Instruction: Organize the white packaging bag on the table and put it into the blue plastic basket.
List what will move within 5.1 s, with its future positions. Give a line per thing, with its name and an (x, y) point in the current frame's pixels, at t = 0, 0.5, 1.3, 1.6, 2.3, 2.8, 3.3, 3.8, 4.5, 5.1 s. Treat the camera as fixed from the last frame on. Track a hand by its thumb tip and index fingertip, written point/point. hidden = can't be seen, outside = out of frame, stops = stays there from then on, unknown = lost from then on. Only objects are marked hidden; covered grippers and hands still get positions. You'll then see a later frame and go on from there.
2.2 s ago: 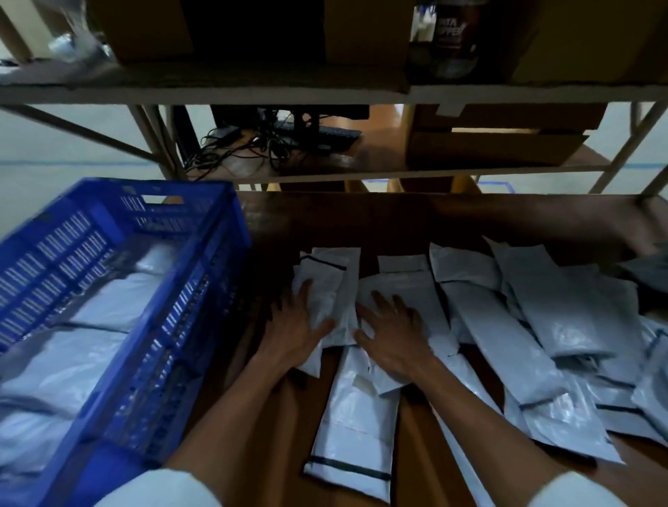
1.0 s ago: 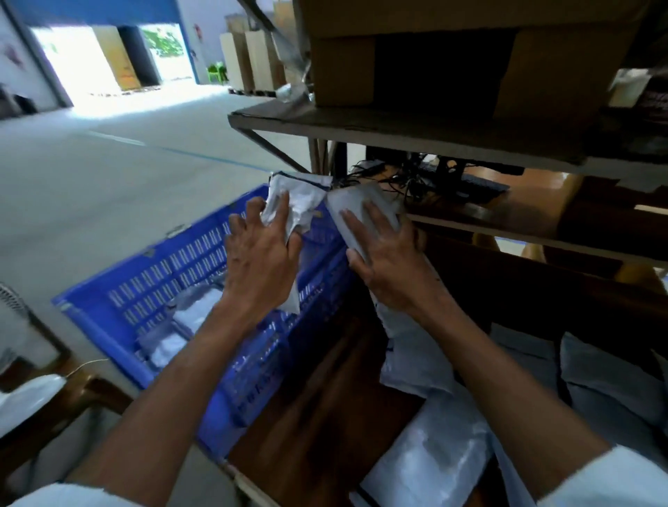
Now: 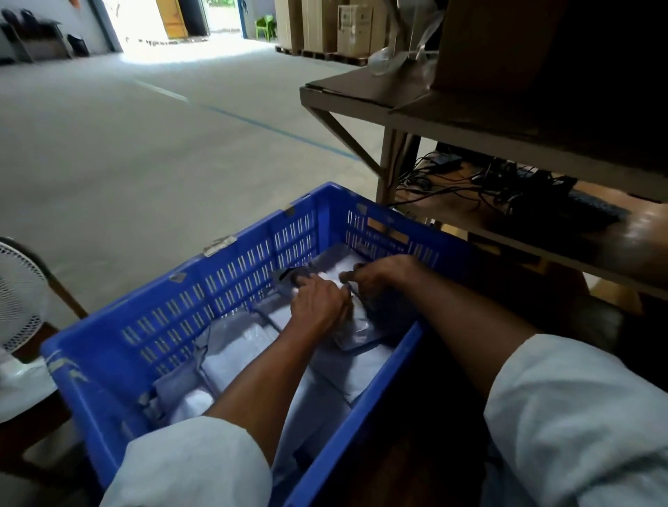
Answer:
white bag with black stripe: (339, 314) (290, 316) stops
white packaging bag: (360, 282) (345, 307) stops
white packaging bag: (576, 493) (576, 493) (541, 436) (540, 498) (512, 506) outside (208, 397) (183, 444) outside outside
long white packaging bag: hidden hidden outside outside outside outside (263, 366) (250, 404) (298, 488) (298, 488)
left hand: (342, 286)/(327, 290) (430, 313)/(418, 284) outside/(534, 451) outside/(535, 499) outside/(512, 466) (485, 477)/(512, 373) (229, 361)/(213, 343) (268, 441)/(224, 379) (533, 469)/(521, 415) outside/(494, 443)
right hand: (349, 298)/(351, 280) (479, 287)/(463, 268) outside outside outside (576, 464)/(604, 377) (242, 342)/(243, 296) (291, 427)/(236, 365) (569, 464)/(546, 437) outside

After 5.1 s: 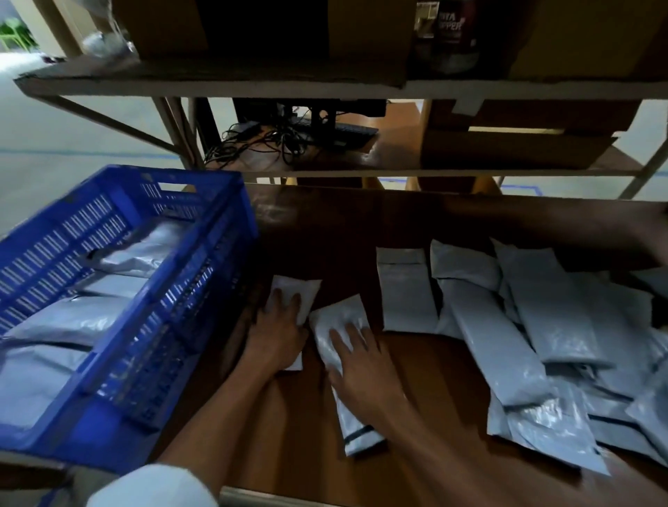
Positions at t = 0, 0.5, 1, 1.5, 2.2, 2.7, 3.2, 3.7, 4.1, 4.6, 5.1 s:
small white bag with black stripe: (290, 316) (258, 319) outside (96, 324) (71, 310) stops
long white bag with black stripe and tape patch: (350, 368) (340, 338) (99, 189) (121, 268) (133, 257) (133, 257) (133, 257) (133, 257) (133, 257) hidden hidden
flat white packaging bag: (406, 290) (406, 290) (406, 290) (406, 290) (406, 290) (406, 290) (385, 289) (311, 315) (243, 279) (70, 216) (140, 252)
long white packaging bag: (493, 340) (493, 340) (493, 340) (493, 340) (493, 340) (493, 340) (454, 329) (405, 335) (332, 276) (133, 178) (165, 222)
left hand: (306, 327)/(296, 293) (274, 322)/(262, 285) (15, 220)/outside (96, 277)/(55, 283) (124, 225)/(86, 194) (393, 304)/(385, 274) (398, 322)/(399, 302) (326, 356)/(312, 321) (281, 292)/(248, 245) (121, 206)/(78, 191) (154, 226)/(119, 234)
right hand: (330, 365)/(332, 332) (323, 339)/(306, 315) (91, 194)/(76, 171) (110, 286)/(87, 261) (145, 218)/(135, 201) (459, 284)/(453, 269) (425, 340)/(433, 307) (363, 354)/(356, 311) (319, 281)/(308, 240) (124, 177)/(106, 148) (159, 225)/(153, 218)

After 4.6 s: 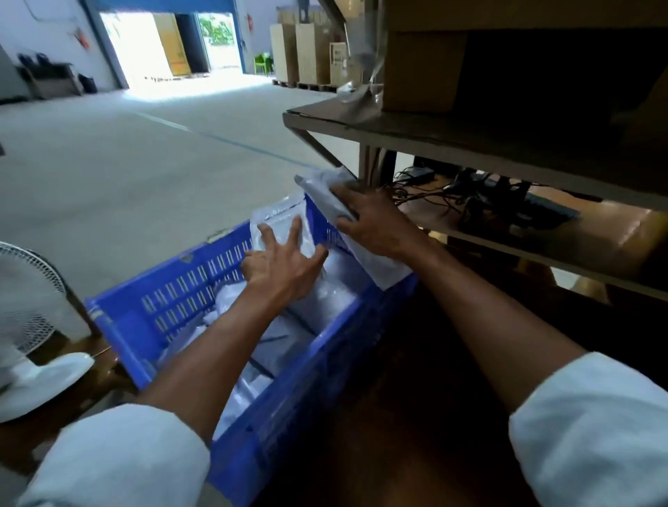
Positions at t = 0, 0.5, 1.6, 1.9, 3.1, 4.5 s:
flat white packaging bag: (284, 238) (309, 276) (308, 275) (308, 275) (308, 275) hidden
long white packaging bag: (353, 228) (340, 256) stops
white packaging bag: outside outside outside outside (464, 437) (209, 358)
large white packaging bag: outside outside outside outside (560, 437) (268, 313)
left hand: (324, 242)/(294, 215) (330, 257)/(298, 251) (530, 413)/(523, 370) outside (485, 461)/(477, 393) (257, 365)/(204, 326)
right hand: (338, 219)/(332, 188) (330, 254)/(326, 244) (607, 442)/(593, 411) outside (547, 482)/(556, 432) (250, 346)/(238, 324)

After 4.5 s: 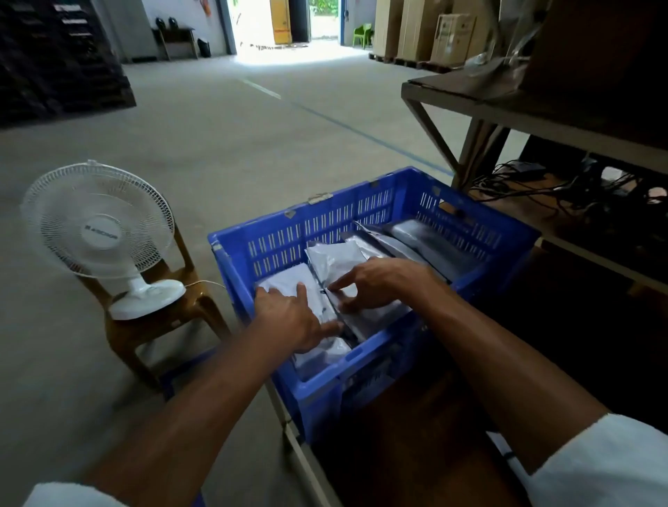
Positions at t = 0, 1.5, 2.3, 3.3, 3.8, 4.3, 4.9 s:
white packaging bag: (297, 308) hidden (280, 294) stops
puffy white bag with black stripe: hidden outside (606, 489) (362, 276) (361, 295) stops
glossy white packaging bag: hidden outside outside (395, 259) (345, 256) stops
left hand: (342, 324)/(297, 278) outside/(555, 456) (562, 422)/(597, 359) (373, 258)/(344, 235) (402, 247)/(382, 220) outside/(654, 465) outside
right hand: (338, 306)/(327, 284) outside (599, 487)/(605, 419) (394, 265)/(378, 245) (442, 246)/(434, 232) outside outside

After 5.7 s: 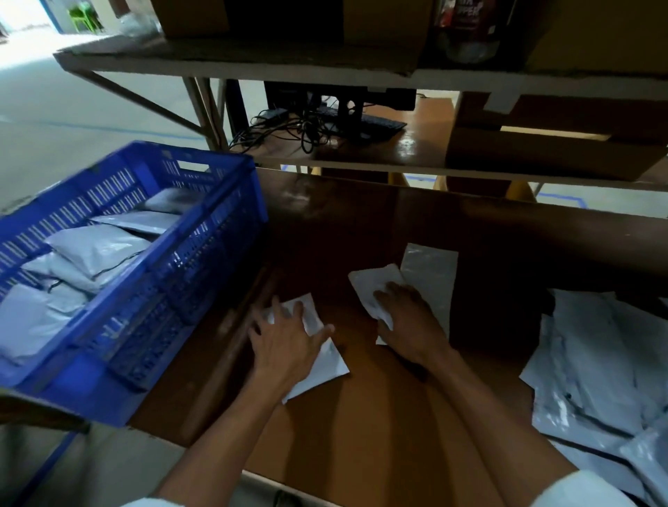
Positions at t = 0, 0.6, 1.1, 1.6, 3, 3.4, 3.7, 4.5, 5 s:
white packaging bag: (303, 347) (236, 267) (100, 184) (148, 216) hidden (142, 220) stops
flat white packaging bag: (381, 295) (314, 248) (133, 144) (167, 190) hidden (175, 196) stops
flat white packaging bag: (428, 284) (428, 284) hidden hidden (349, 315) (306, 321) (309, 320) outside (19, 317)
crumpled white packaging bag: (595, 355) hidden hidden hidden (481, 313) (385, 317) (379, 310) (100, 181) (93, 274)
long white bag with black stripe: hidden hidden hidden hidden (525, 371) (451, 344) stops
left hand: (332, 326)/(299, 297) (280, 272)/(250, 221) (147, 175)/(106, 162) (151, 207)/(124, 212) (373, 332)/(357, 306) (328, 330)/(313, 301) (327, 330)/(322, 299) (13, 227)/outside (45, 299)/(44, 306)
right hand: (376, 322)/(376, 291) (317, 268)/(308, 248) (152, 162)/(150, 160) (183, 197)/(189, 196) (465, 352)/(467, 317) (369, 329)/(374, 291) (361, 315)/(354, 286) (73, 186)/(35, 146) (56, 275)/(25, 266)

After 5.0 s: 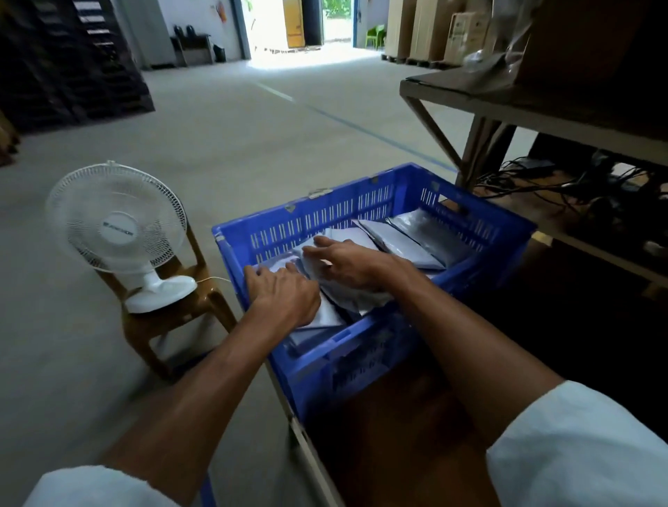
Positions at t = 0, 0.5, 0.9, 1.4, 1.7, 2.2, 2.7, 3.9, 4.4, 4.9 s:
flat white packaging bag: (292, 293) (304, 311) (304, 311) hidden hidden hidden hidden hidden hidden hidden
crumpled white packaging bag: (339, 274) (355, 266) (355, 266) (355, 266) (355, 266) (355, 266) (355, 266) hidden hidden hidden
long white bag with black stripe: outside outside outside outside outside outside outside (386, 245) (410, 252) hidden
white packaging bag: outside outside outside outside outside outside outside (428, 230) (441, 227) hidden
left hand: (311, 287)/(303, 287) (326, 265)/(311, 245) (628, 449)/(625, 401) outside outside outside outside/(647, 490) (406, 243)/(382, 222) (435, 226)/(413, 205) outside
right hand: (322, 267)/(305, 247) (357, 251)/(351, 227) outside/(657, 461) outside outside outside outside (424, 240)/(410, 227) (460, 212)/(455, 206) outside

